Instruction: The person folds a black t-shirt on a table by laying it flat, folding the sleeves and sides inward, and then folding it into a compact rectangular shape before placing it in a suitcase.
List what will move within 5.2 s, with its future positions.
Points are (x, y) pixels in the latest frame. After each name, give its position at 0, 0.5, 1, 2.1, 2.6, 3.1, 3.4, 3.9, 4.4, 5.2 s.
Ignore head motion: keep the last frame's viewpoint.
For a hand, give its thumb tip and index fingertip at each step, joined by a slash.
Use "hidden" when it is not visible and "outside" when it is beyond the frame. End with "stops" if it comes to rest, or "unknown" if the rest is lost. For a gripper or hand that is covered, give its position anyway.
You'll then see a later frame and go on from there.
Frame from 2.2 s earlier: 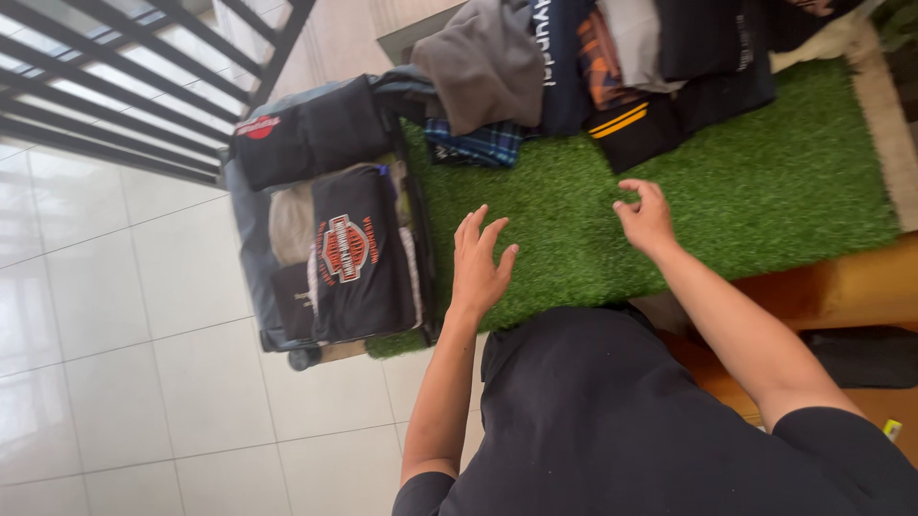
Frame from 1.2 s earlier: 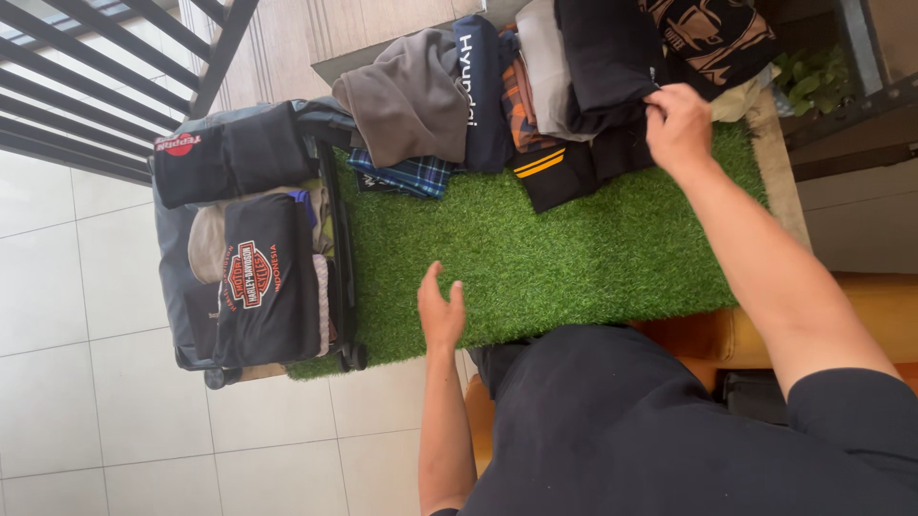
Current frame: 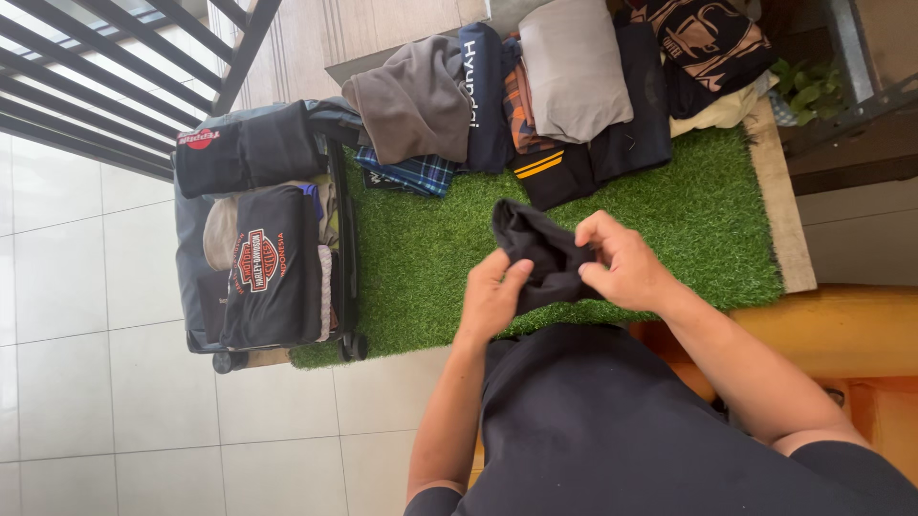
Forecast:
plain black t-shirt: (545, 258) (522, 255) (513, 247) (545, 250) (554, 250) (519, 249) (522, 242) (510, 256) (499, 280) (316, 342)
left hand: (530, 265)/(530, 264) (431, 265)/(434, 267) (336, 286)/(359, 283) (354, 279)/(363, 276) (531, 297)/(527, 286) (538, 272)/(541, 265) (524, 271)/(523, 267) (434, 266)/(447, 265) (346, 352)/(363, 315) (121, 475)/(106, 422)
right hand: (584, 268)/(582, 244) (620, 228)/(614, 214) (660, 201)/(661, 197) (664, 246)/(682, 242) (618, 220)/(632, 223) (549, 303)/(546, 229) (570, 262)/(579, 245) (587, 255)/(596, 232) (645, 198)/(659, 190) (525, 347)/(518, 327)

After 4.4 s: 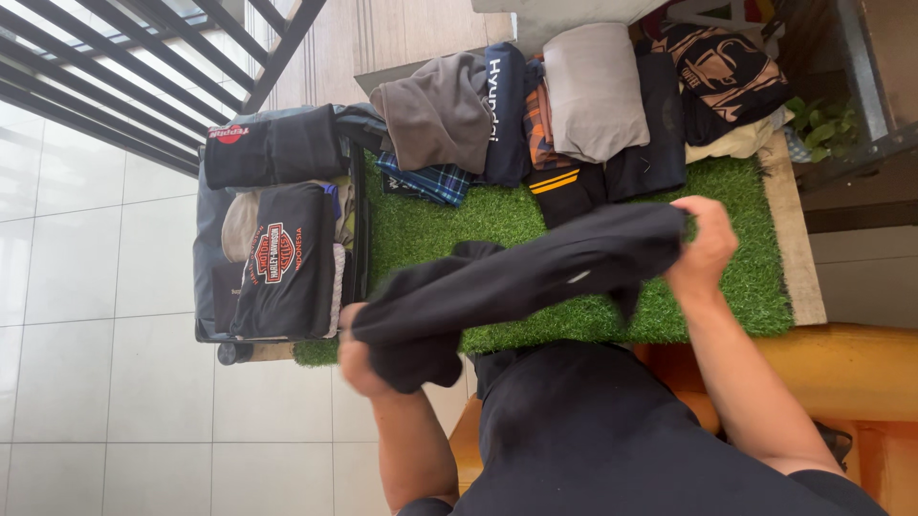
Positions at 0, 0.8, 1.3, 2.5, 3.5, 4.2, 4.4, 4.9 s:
plain black t-shirt: (514, 284) (334, 328) (530, 230) (608, 192) (587, 205) (608, 221) (536, 113) (553, 168)
left hand: (364, 335)/(384, 301) (141, 434)/(131, 382) (580, 100)/(569, 33) (512, 154)/(496, 161) (442, 255)/(443, 254) (413, 251)/(423, 233) (348, 170)/(335, 137) (413, 259)/(392, 239)
right hand: (664, 213)/(678, 205) (536, 350)/(531, 330) (595, 293)/(584, 292) (670, 298)/(674, 291) (720, 298)/(716, 285) (797, 215)/(780, 193) (822, 109)/(808, 89) (703, 258)/(735, 258)

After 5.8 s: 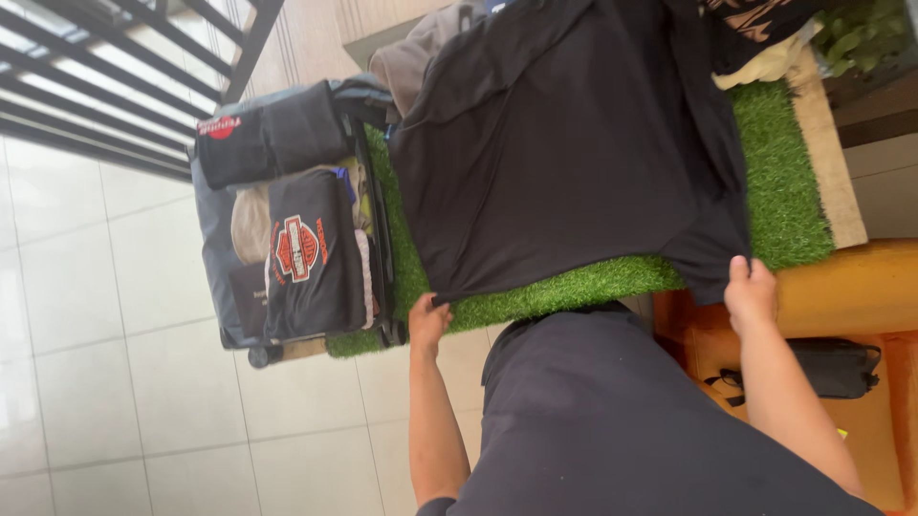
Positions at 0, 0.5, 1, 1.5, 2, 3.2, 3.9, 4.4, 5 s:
plain black t-shirt: (574, 151) (571, 148) (574, 139) (576, 133) (572, 120) (560, 98) (554, 96) (552, 92) (559, 120)
left hand: (447, 304)/(442, 294) (431, 293)/(427, 291) (435, 283)/(431, 280) (457, 263)/(455, 270) (452, 225)/(457, 225) (429, 234)/(434, 228) (413, 252)/(415, 247) (418, 253)/(422, 249) (435, 257)/(425, 252)
right hand: (735, 258)/(743, 261) (707, 265)/(720, 258) (762, 256)/(775, 251) (710, 265)/(723, 240) (750, 180)/(722, 174) (747, 224)/(733, 202) (756, 201)/(752, 193) (727, 215)/(735, 211) (734, 242)/(729, 241)

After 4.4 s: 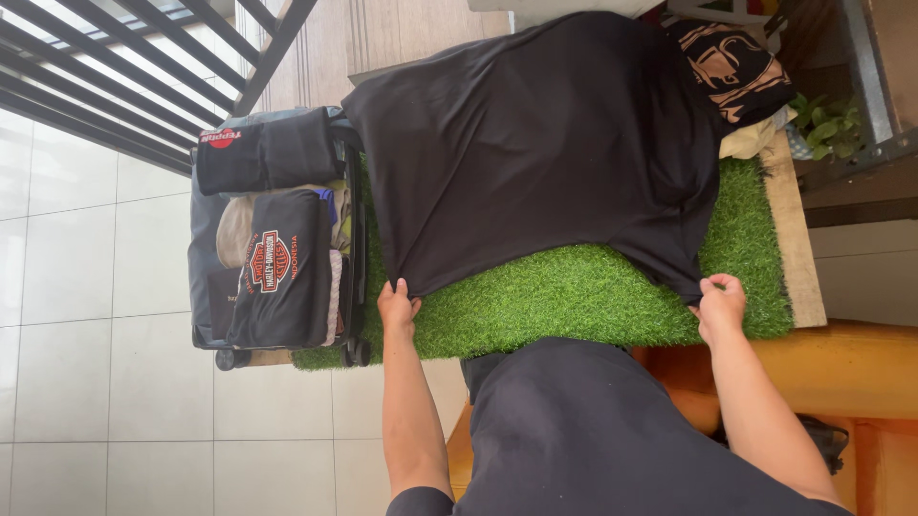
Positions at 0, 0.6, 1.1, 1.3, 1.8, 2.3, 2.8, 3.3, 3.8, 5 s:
plain black t-shirt: (542, 143) (545, 170) (550, 210) (551, 219) (565, 240) (563, 223) (552, 204) stops
left hand: (400, 280)/(405, 276) (414, 286)/(405, 280) (412, 326)/(408, 323) (406, 337)/(409, 336) (413, 347)/(414, 348) (429, 268)/(406, 250) (413, 182)/(406, 155) (400, 161)/(385, 147) (370, 152)/(367, 150) (361, 146)/(363, 147)
right hand: (701, 279)/(709, 275) (705, 306)/(702, 304) (707, 367)/(706, 368) (708, 378)/(708, 382) (704, 409)/(697, 413) (722, 352)/(721, 340) (697, 169)/(695, 155) (579, 105)/(560, 91) (637, 74)/(644, 68) (646, 75)/(651, 70)

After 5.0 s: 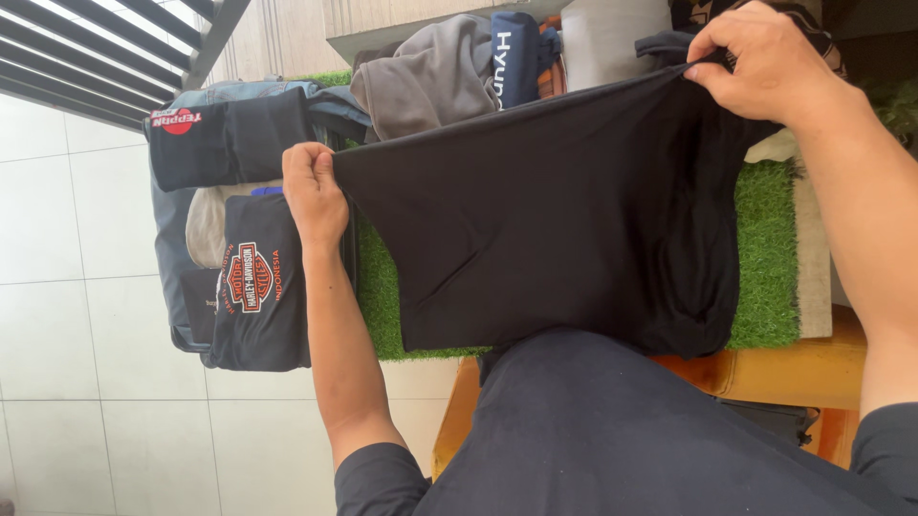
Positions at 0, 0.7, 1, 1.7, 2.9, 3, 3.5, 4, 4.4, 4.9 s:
plain black t-shirt: (556, 215) (542, 193) (531, 191) (559, 208) (548, 217) (547, 216) (550, 210) (552, 197) stops
left hand: (326, 152)/(328, 154) (323, 88)/(323, 89) (334, 82)/(332, 79) (409, 310)/(390, 301) (392, 339)/(391, 337) (391, 338)/(391, 337) (393, 332)/(393, 333) stops
right hand: (695, 71)/(702, 66) (645, 31)/(656, 22) (626, 43)/(643, 31) (720, 319)/(739, 321) (700, 373)/(702, 377) (705, 370)/(703, 379) (769, 286)/(777, 279) (736, 227)/(741, 219) (729, 221)/(745, 210) (768, 217)/(777, 213)

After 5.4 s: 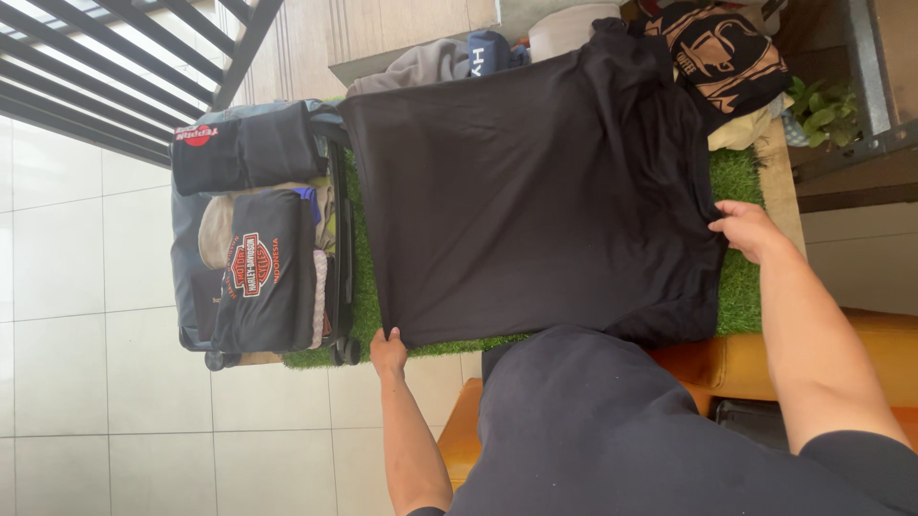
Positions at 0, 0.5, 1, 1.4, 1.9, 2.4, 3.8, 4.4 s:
plain black t-shirt: (538, 198) (540, 197) (542, 200) (541, 197) (541, 199) (537, 201) (538, 198) (523, 178)
left hand: (395, 328)/(393, 329) (395, 329)/(393, 329) (396, 330)/(393, 331) (396, 329)/(393, 331) (403, 333)/(402, 332) (406, 336)/(404, 334) (391, 326)/(376, 312) (386, 266)/(385, 255)
right hand: (711, 223)/(705, 205) (715, 238)/(716, 211) (722, 244)/(725, 227) (715, 223)/(722, 205) (692, 247)/(720, 225) (669, 353)/(677, 340) (706, 308)/(692, 299) (683, 186)/(664, 189)

